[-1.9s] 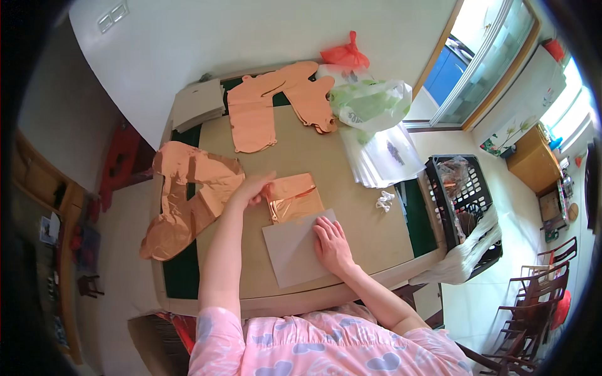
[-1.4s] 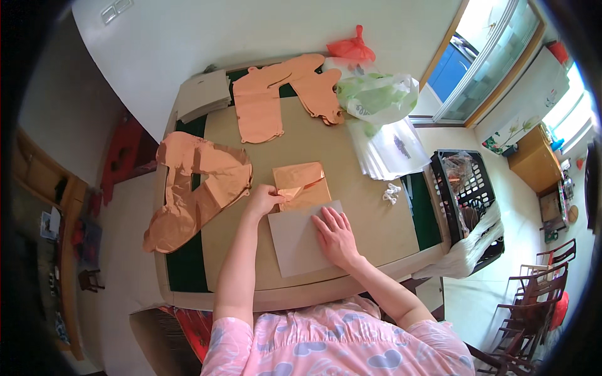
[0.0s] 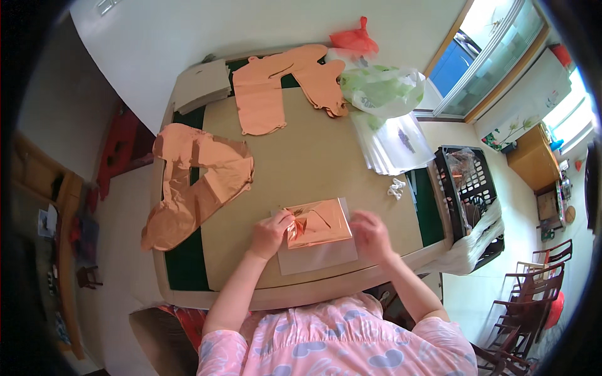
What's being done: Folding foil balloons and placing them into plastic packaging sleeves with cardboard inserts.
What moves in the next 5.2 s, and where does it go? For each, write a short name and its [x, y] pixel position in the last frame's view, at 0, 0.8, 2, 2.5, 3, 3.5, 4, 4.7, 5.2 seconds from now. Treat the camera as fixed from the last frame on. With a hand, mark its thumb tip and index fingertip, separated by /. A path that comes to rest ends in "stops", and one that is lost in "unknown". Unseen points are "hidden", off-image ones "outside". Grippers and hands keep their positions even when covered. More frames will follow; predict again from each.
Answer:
gray cardboard insert: [318, 254] [318, 254] [318, 254] [327, 255] [390, 239] [328, 175] [303, 198] [303, 192] [303, 193]
left hand: [287, 224]/[292, 219] [279, 228]/[277, 213] [308, 235]/[293, 207] [310, 231]/[294, 206] [312, 231]/[295, 205] [310, 231]/[294, 207] [307, 230]/[291, 205] [303, 220]/[294, 199] [301, 222]/[285, 200]
right hand: [360, 231]/[351, 223] [315, 220]/[309, 203] [324, 219]/[326, 197] [348, 200]/[348, 192] [420, 204]/[414, 199] [365, 162]/[361, 154] [320, 215]/[315, 199] [311, 221]/[307, 202] [314, 223]/[309, 201]

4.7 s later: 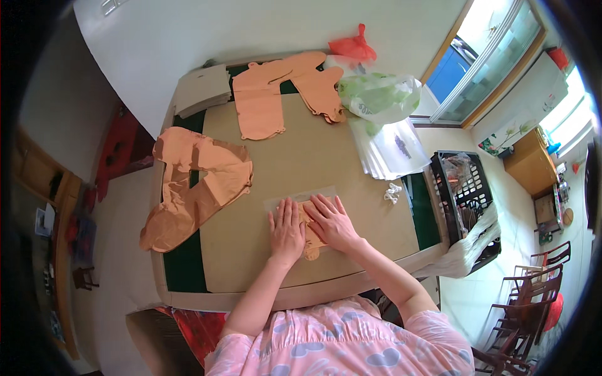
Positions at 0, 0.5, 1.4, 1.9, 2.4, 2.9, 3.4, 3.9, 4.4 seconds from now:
left hand: [303, 223]/[294, 203] [301, 225]/[285, 203] [309, 237]/[305, 214] [310, 234]/[306, 211] [308, 228]/[306, 210] unknown
right hand: [310, 225]/[307, 206] [313, 226]/[309, 205] [339, 246]/[329, 230] [349, 259]/[330, 246] [339, 262]/[318, 253] [336, 263]/[315, 251] [319, 235]/[311, 221] [360, 223]/[359, 214] [339, 231]/[335, 223]

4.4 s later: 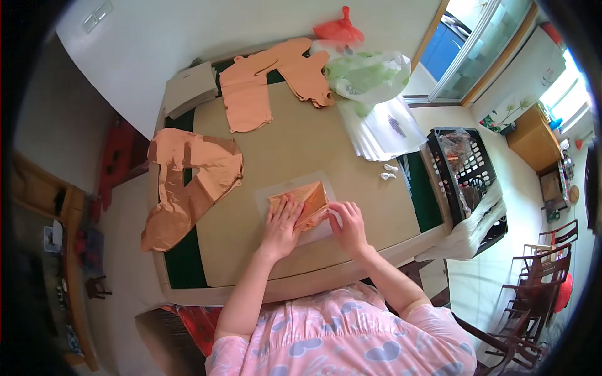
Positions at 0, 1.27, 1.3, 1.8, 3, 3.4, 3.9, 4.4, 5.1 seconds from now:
clear plastic sleeve with printed warning: hidden hidden hidden hidden hidden hidden hidden [383, 124] [277, 157]
clear plastic sleeve with printed warning: [386, 128] [386, 128] [386, 128] [386, 128] [388, 122] [388, 125] [316, 134] [331, 136] [346, 136]
right hand: [333, 217]/[329, 209] [310, 201]/[305, 185] [310, 202]/[305, 186] [311, 208]/[306, 188] [377, 133]/[382, 129] [381, 133]/[384, 133] [327, 146]/[328, 144] [382, 120]/[382, 119] [365, 140]/[364, 129]

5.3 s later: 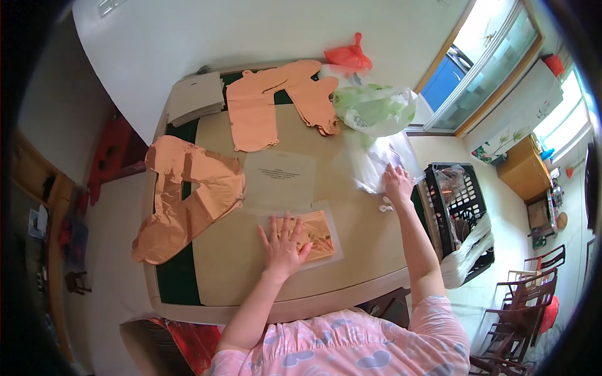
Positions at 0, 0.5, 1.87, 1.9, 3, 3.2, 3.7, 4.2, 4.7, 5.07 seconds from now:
folded rose-gold foil balloon: [310, 236] [309, 236] [357, 257] [356, 257] [347, 248] [325, 249] [315, 251] [316, 247] stops
gray cardboard insert: [312, 207] [335, 240] [360, 268] [359, 269] [343, 260] [327, 260] [315, 269] [318, 267] [311, 269] [306, 269]
clear plastic sleeve with printed warning: [279, 180] [279, 180] [289, 202] [289, 202] [287, 198] [290, 200] stops
right hand: [385, 175]/[389, 165] [329, 199]/[329, 195] [380, 244]/[379, 240] [378, 244]/[378, 240] [369, 235]/[369, 230] [346, 234]/[351, 219] [336, 237]/[348, 209] [334, 233]/[346, 205] [347, 251]/[354, 224] [330, 261]/[320, 245]

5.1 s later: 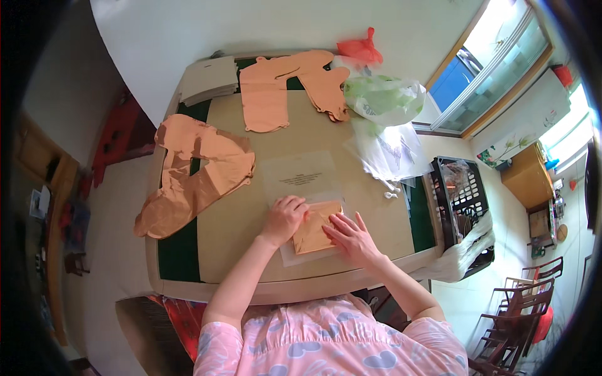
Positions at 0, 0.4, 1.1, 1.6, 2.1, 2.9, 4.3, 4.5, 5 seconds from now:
folded rose-gold foil balloon: [317, 227] [313, 228] [307, 225] [305, 225] [307, 224] [315, 221] [312, 215] [310, 213] [311, 210]
gray cardboard insert: [315, 235] [312, 238] [303, 229] [305, 227] [305, 226] [310, 220] [307, 209] stops
clear plastic sleeve with printed warning: [301, 183] [300, 184] [298, 185] [299, 185] [300, 185] [302, 186] [309, 201] [310, 203] [308, 210]
left hand: [302, 214]/[304, 208] [301, 215]/[303, 207] [285, 240]/[289, 233] [305, 261]/[304, 246] [302, 251]/[302, 245] [298, 249]/[300, 229] [311, 241]/[314, 226] [303, 235]/[309, 228] [322, 261]/[323, 258]
right hand: [333, 245]/[324, 227] [318, 228]/[310, 211] [312, 220]/[305, 204] [312, 220]/[306, 204] [310, 220]/[305, 206] [328, 247]/[315, 231] [320, 240]/[313, 220] [320, 243]/[313, 228] [322, 241]/[320, 235]

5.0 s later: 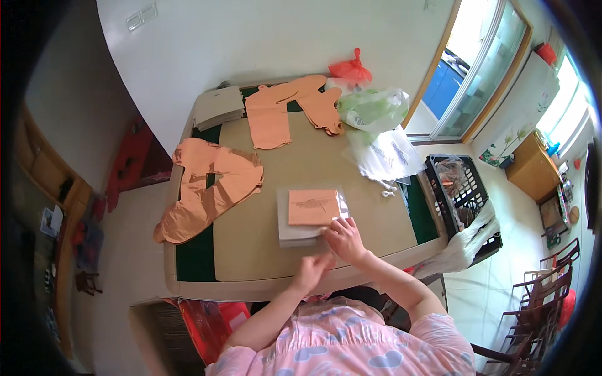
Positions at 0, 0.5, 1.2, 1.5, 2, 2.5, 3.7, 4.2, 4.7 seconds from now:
clear plastic sleeve with printed warning: [312, 211] [315, 216] [313, 217] [313, 217] [312, 218] hidden [314, 221] [309, 222] [310, 223]
thin clear straw: hidden hidden [403, 194] [403, 198] [352, 233] [344, 228] [346, 219] [341, 217] [341, 217]
left hand: [329, 259]/[331, 257] [327, 278]/[326, 260] [325, 279]/[325, 262] [307, 262]/[309, 248] [309, 257]/[307, 237] unknown
right hand: [327, 240]/[325, 234] [324, 249]/[323, 244] [403, 203]/[409, 204] [403, 209]/[404, 210] [357, 242]/[358, 239] [353, 253]/[349, 239] [345, 246]/[345, 239] [349, 236]/[349, 238] [348, 239]/[349, 241]

